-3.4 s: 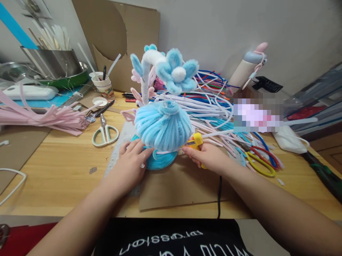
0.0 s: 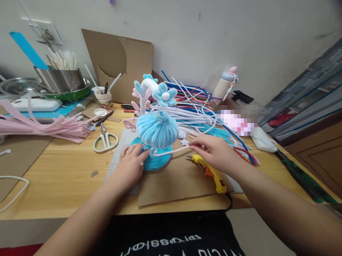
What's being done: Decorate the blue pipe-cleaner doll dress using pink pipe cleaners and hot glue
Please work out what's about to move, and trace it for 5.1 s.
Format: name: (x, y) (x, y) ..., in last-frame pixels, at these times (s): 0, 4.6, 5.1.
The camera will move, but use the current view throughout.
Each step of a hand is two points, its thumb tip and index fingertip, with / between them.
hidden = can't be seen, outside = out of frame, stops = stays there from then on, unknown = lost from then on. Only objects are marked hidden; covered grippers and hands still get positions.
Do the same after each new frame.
pale pink pipe cleaner: (174, 151) (155, 152) (156, 152)

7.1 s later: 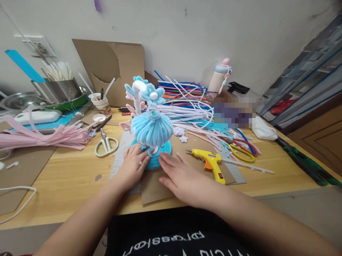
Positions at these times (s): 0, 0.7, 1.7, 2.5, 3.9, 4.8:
right hand: (160, 178)/(158, 159) (159, 162)/(154, 153) (161, 160)/(154, 153) (168, 165)/(157, 149) (156, 148)/(157, 151) (163, 141)/(158, 142)

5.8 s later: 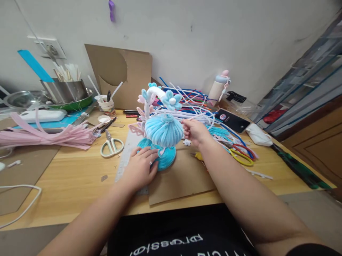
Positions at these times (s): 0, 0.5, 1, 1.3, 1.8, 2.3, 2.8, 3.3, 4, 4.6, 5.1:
pale pink pipe cleaner: (162, 151) (189, 153) (157, 160) (156, 153) (157, 151) (158, 150) (157, 149) (148, 146) (133, 161) (133, 185) (133, 185)
left hand: (157, 161)/(162, 156) (157, 161)/(162, 156) (161, 166)/(159, 158) (157, 159)/(158, 153) (157, 157)/(160, 155) (156, 158)/(162, 154) (156, 158)/(162, 154) (148, 157)/(152, 154) (121, 167)/(120, 171) (156, 146)/(156, 143) (154, 147)/(156, 148)
right hand: (180, 119)/(179, 122) (179, 151)/(176, 148) (160, 155)/(155, 157) (162, 154)/(154, 153) (173, 160)/(161, 155) (171, 160)/(160, 153) (173, 159)/(159, 152) (170, 164)/(158, 153) stops

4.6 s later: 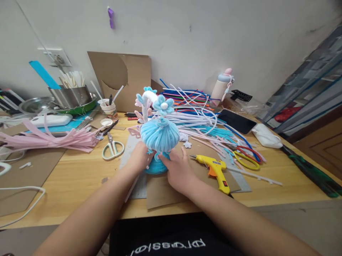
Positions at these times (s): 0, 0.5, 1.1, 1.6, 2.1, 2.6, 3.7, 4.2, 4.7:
pale pink pipe cleaner: (132, 188) (132, 188) (140, 188) (144, 191) (145, 189) (145, 189) (147, 189) (143, 188) (143, 187)
left hand: (155, 149)/(156, 146) (153, 150)/(155, 150) (153, 153)/(153, 153) (149, 158)/(157, 157) (148, 158)/(157, 158) (148, 158)/(156, 159) (151, 158)/(156, 158) stops
right hand: (170, 169)/(159, 155) (171, 168)/(157, 155) (169, 167)/(157, 157) (170, 167)/(158, 158) (173, 169)/(162, 150) (172, 169)/(167, 145) (170, 168)/(161, 150) (167, 162)/(159, 149) (168, 165)/(157, 148)

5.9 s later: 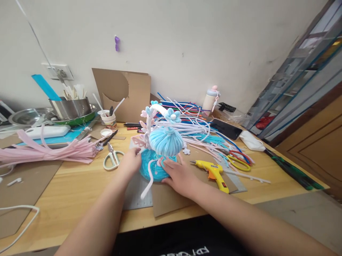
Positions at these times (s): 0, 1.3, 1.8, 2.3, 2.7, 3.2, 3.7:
yellow hot glue gun: (214, 171) (214, 171) (214, 171) (214, 171) (214, 171) (214, 171) (231, 158)
pale pink pipe cleaner: (151, 176) (163, 172) (166, 189) (163, 188) (163, 191) (157, 182) (154, 187)
left hand: (141, 154)/(145, 152) (142, 159)/(145, 163) (157, 163)/(168, 162) (158, 163)/(168, 164) (156, 167)/(167, 164) (152, 166)/(167, 161) (155, 165)/(167, 161)
right hand: (163, 180)/(158, 163) (168, 170)/(164, 163) (170, 168)/(165, 163) (171, 166)/(164, 162) (185, 170)/(181, 169) (212, 177)/(222, 182) (232, 159)/(227, 162)

